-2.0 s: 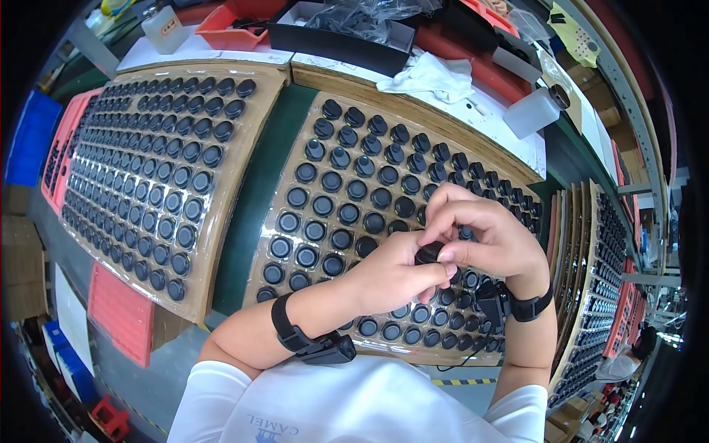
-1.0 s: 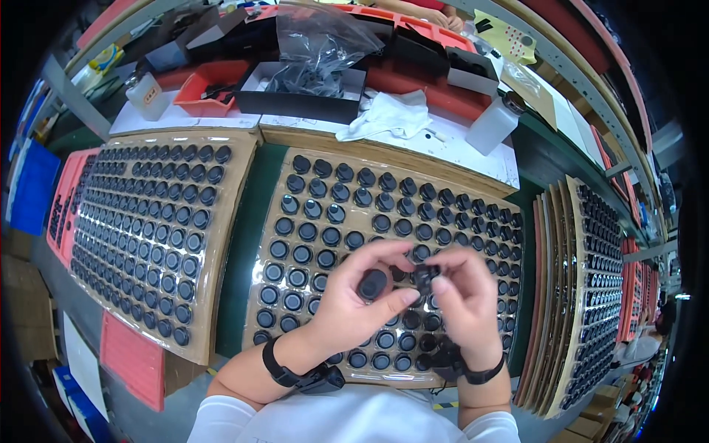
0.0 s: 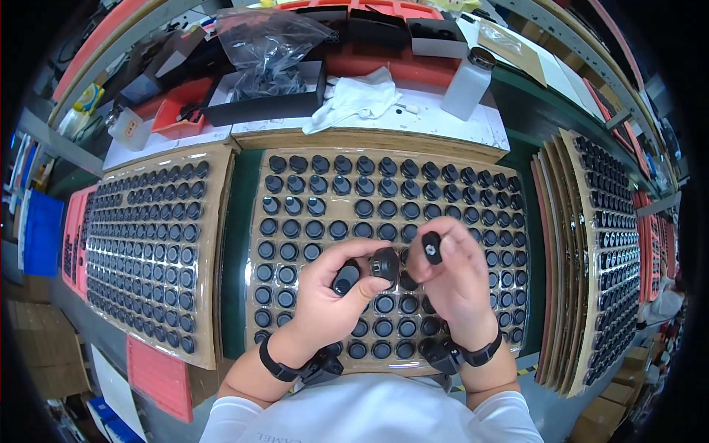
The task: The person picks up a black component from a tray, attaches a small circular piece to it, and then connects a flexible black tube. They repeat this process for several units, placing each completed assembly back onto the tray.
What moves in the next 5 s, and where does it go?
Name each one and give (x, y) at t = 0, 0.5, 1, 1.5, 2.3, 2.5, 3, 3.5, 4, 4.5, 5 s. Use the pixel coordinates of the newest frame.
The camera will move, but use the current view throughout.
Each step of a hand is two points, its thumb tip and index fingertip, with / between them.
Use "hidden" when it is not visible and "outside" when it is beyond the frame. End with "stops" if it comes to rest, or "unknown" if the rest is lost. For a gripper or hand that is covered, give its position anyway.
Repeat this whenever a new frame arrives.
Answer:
round black knob: (384, 265) (394, 276) (395, 279) (394, 281) (385, 257) (375, 212) (344, 206) stops
round black knob: (363, 207) (363, 207) (363, 207) (363, 207) (363, 207) (363, 207) (363, 207) (363, 207) (365, 207) (393, 242) (387, 268)
black oval cap with logo: (432, 248) (406, 272) (408, 278) (407, 280) (396, 254) (381, 208) (356, 205) (338, 203) stops
black oval cap with logo: hidden hidden hidden hidden hidden hidden hidden (358, 275) (368, 201) (394, 237) (421, 258)
black oval cap with logo: (346, 279) (358, 296) (357, 297) (355, 299) (352, 274) (370, 282) (370, 287) (370, 283) (371, 279) (372, 276) (354, 273)
left hand: (392, 286)/(382, 247) (398, 294)/(389, 257) (399, 297)/(391, 260) (397, 296)/(388, 259) (391, 271)/(384, 250) (397, 278)/(396, 285) (342, 244)/(400, 287) (328, 225)/(396, 251) (399, 259)/(416, 277) (398, 267)/(401, 251) (398, 288)/(394, 246)
right hand: (450, 241)/(418, 231) (415, 266)/(409, 243) (426, 268)/(413, 245) (413, 271)/(406, 246) (402, 268)/(400, 242) (388, 218)/(385, 206) (350, 208)/(356, 195) (374, 271)/(377, 254) (375, 207)/(375, 194) (402, 248)/(402, 223) (447, 251)/(421, 241)

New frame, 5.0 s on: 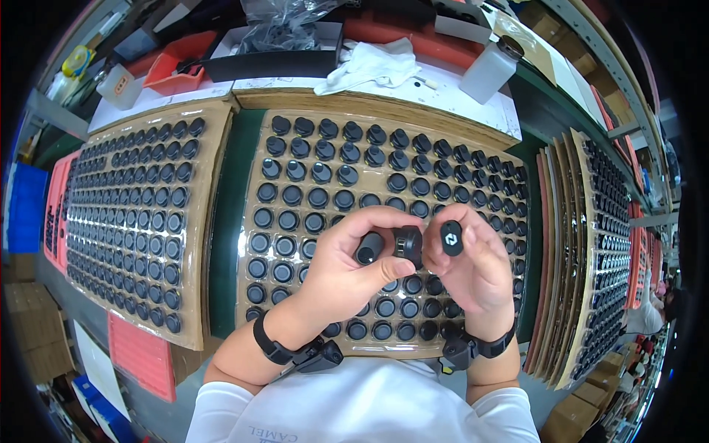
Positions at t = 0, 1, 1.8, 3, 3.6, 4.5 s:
round black knob: (408, 245) (410, 255) (408, 247) (372, 179) stops
round black knob: (397, 182) (397, 182) (397, 182) (397, 182) (397, 182) (415, 228)
black oval cap with logo: (451, 237) (445, 252) (423, 245) (375, 174) stops
black oval cap with logo: hidden hidden hidden hidden (389, 263) (428, 225)
black oval cap with logo: (369, 248) (366, 259) (363, 254) (381, 263) (377, 256) (372, 246)
left hand: (416, 268)/(415, 222) (418, 287)/(410, 234) (417, 280)/(408, 227) (356, 198)/(410, 248) (364, 203)/(412, 236) (411, 252)/(407, 210)
right hand: (472, 232)/(442, 220) (437, 242)/(435, 211) (433, 245)/(432, 211) (378, 180)/(382, 165) (396, 259)/(395, 243) (427, 236)/(429, 214)

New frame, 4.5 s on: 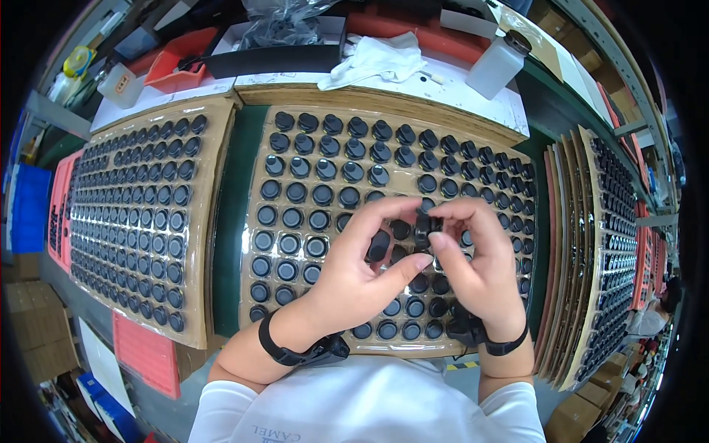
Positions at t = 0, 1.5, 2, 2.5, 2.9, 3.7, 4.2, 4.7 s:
round black knob: (422, 227) (418, 255) (414, 248) (413, 235) (406, 180) stops
black oval cap with logo: (435, 225) (435, 255) (428, 248) (426, 236) (411, 176) (404, 176) stops
black oval cap with logo: hidden hidden hidden hidden hidden (388, 255) (416, 215) (437, 183)
black oval cap with logo: (378, 246) (378, 260) (375, 255) (377, 250) (392, 256) hidden hidden (378, 244)
left hand: (418, 252)/(414, 209) (419, 275)/(416, 234) (418, 269)/(412, 227) (419, 256)/(412, 220) (388, 215)/(418, 231) (368, 204)/(407, 218) (379, 211)/(415, 226) (406, 231)/(409, 224)
right hand: (434, 235)/(437, 213) (450, 248)/(450, 217) (448, 244)/(446, 213) (426, 249)/(434, 224) (417, 186)/(419, 173) (398, 263)/(397, 244) (427, 224)/(428, 204) (439, 195)/(441, 179)

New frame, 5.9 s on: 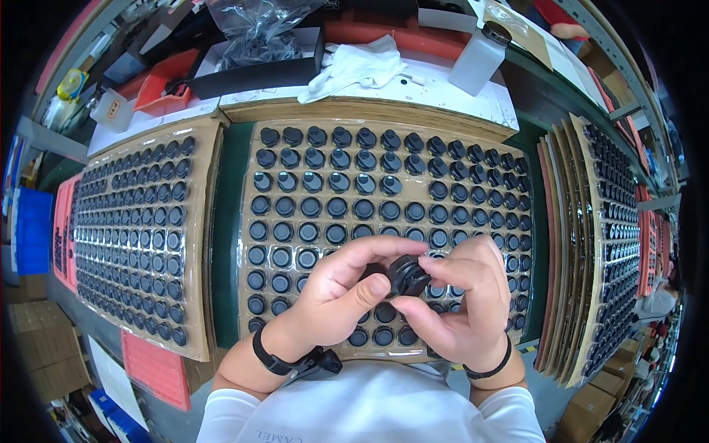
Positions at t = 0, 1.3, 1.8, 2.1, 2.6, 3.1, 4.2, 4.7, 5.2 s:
round black knob: (407, 277) (392, 257) (392, 271) (389, 272) (389, 266) (386, 258) (415, 187) stops
black oval cap with logo: (419, 281) (409, 257) (407, 265) (404, 269) (402, 264) (401, 257) (419, 184) stops
black oval cap with logo: (374, 274) (351, 264) (351, 276) (350, 277) (348, 274) (348, 267) (363, 247) (370, 252) (443, 186)
left hand: (391, 284)/(415, 247) (396, 277)/(389, 233) (394, 281)/(389, 245) (391, 282)/(386, 245) (387, 282)/(379, 246) (384, 277)/(369, 235) (338, 212)/(383, 215) (346, 213)/(389, 211) (347, 218)/(380, 211)
right hand: (394, 305)/(431, 266) (422, 267)/(425, 231) (412, 264)/(408, 237) (419, 262)/(414, 236) (409, 263)/(402, 230) (397, 277)/(402, 236) (419, 191)/(424, 175) (386, 256)/(372, 244) (450, 192)/(447, 179)

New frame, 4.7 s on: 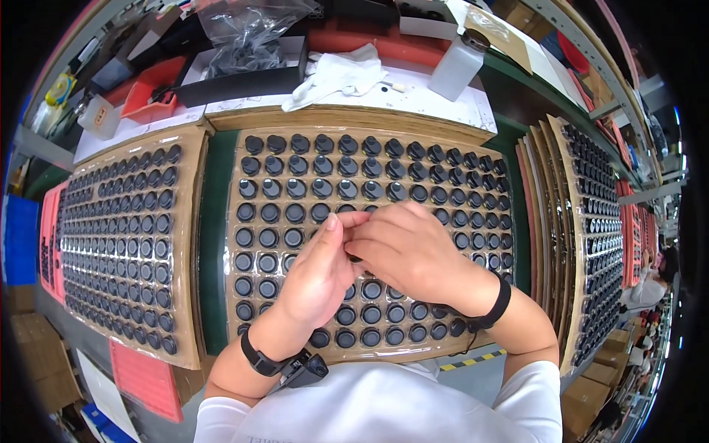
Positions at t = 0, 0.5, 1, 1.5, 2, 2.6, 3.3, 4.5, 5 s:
round black knob: (419, 194) (420, 192) (395, 248) (387, 264) (384, 263) (382, 267) (381, 267) (422, 194) (425, 196)
black oval cap with logo: (354, 255) (424, 189) (404, 243) (430, 248) (400, 260) (419, 268) (412, 258) (426, 191) (426, 193)
left hand: (330, 217)/(372, 214) (331, 222)/(363, 214) (378, 252)/(381, 220) (377, 275)/(396, 242) (384, 282)/(381, 238) (382, 286)/(378, 244) (383, 287)/(379, 241) (383, 268)/(388, 237) (371, 253)/(376, 232)
right hand: (370, 258)/(356, 247) (431, 195)/(427, 183) (409, 252)/(414, 227) (448, 241)/(411, 228) (413, 263)/(409, 237) (403, 270)/(406, 232) (403, 271)/(406, 222) (425, 197)/(429, 186) (461, 171)/(469, 157)

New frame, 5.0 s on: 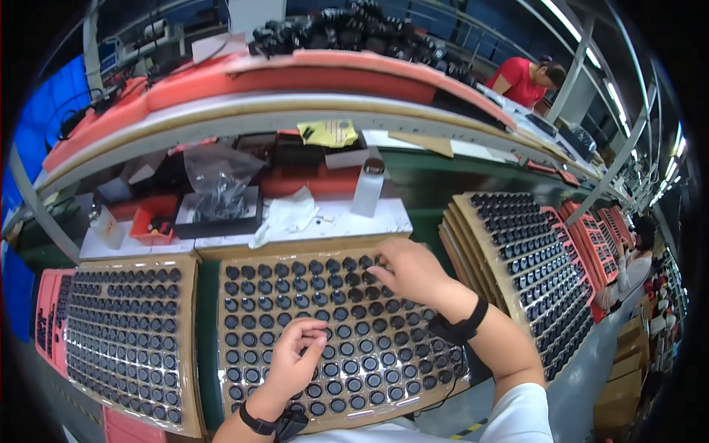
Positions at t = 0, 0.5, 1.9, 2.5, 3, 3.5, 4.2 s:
curved tube-like stack of black caps: hidden hidden hidden (517, 105) (348, 309) (333, 311) (295, 349)
left hand: (322, 341)/(322, 326) (317, 334)/(316, 320) (299, 335)/(298, 327) (317, 339)/(319, 330) (335, 352)/(343, 345) (333, 348)/(340, 342) (276, 315)/(317, 307)
right hand: (377, 271)/(382, 259) (495, 80)/(494, 79) (452, 74)/(466, 74) (533, 69)/(520, 78) (357, 258)/(338, 275) (337, 303)/(323, 292) (324, 376)/(302, 380)

